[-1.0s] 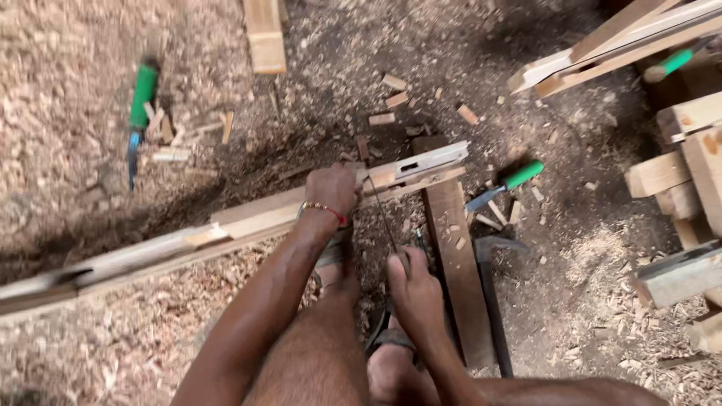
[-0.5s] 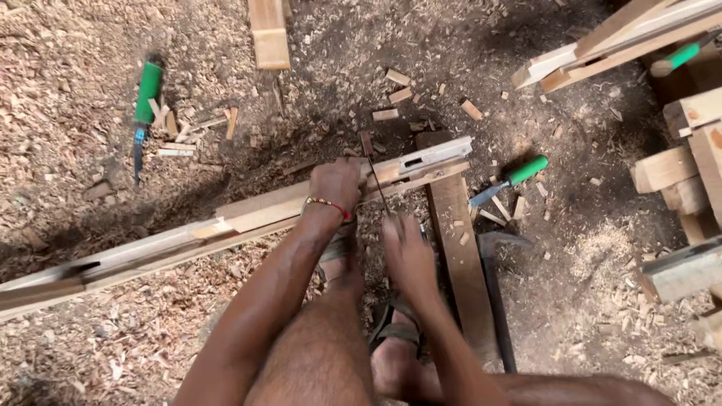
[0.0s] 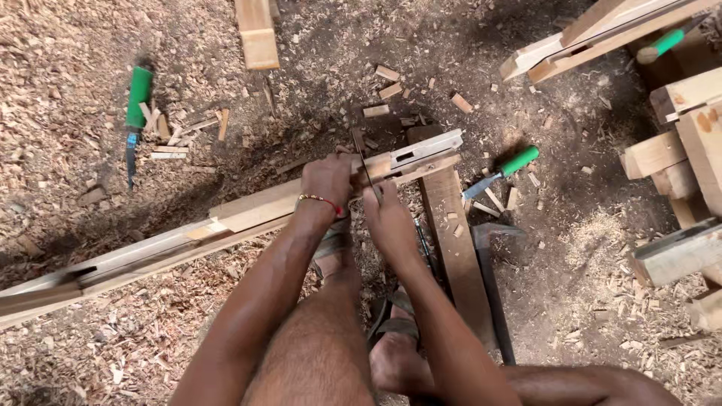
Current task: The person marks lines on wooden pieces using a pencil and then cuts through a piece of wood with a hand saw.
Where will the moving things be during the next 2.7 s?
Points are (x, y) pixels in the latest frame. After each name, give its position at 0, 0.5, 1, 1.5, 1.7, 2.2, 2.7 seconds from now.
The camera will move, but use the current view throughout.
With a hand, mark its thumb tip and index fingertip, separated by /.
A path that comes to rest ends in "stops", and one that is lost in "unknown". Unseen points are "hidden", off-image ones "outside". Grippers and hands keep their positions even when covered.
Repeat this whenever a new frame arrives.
thin-bladed hand saw: (367, 171) (371, 183) (381, 210) (383, 212) (376, 189) (406, 200) (468, 236)
left hand: (354, 183)/(345, 168) (347, 175)/(342, 161) (353, 181)/(344, 166) (352, 181)/(342, 160) (351, 180)/(342, 161) (351, 181)/(341, 161) (291, 177)/(275, 160)
right hand: (372, 200)/(383, 197) (376, 214)/(386, 211) (384, 234)/(394, 227) (390, 235)/(396, 227) (383, 213)/(391, 206) (405, 215)/(414, 206) (460, 269)/(483, 254)

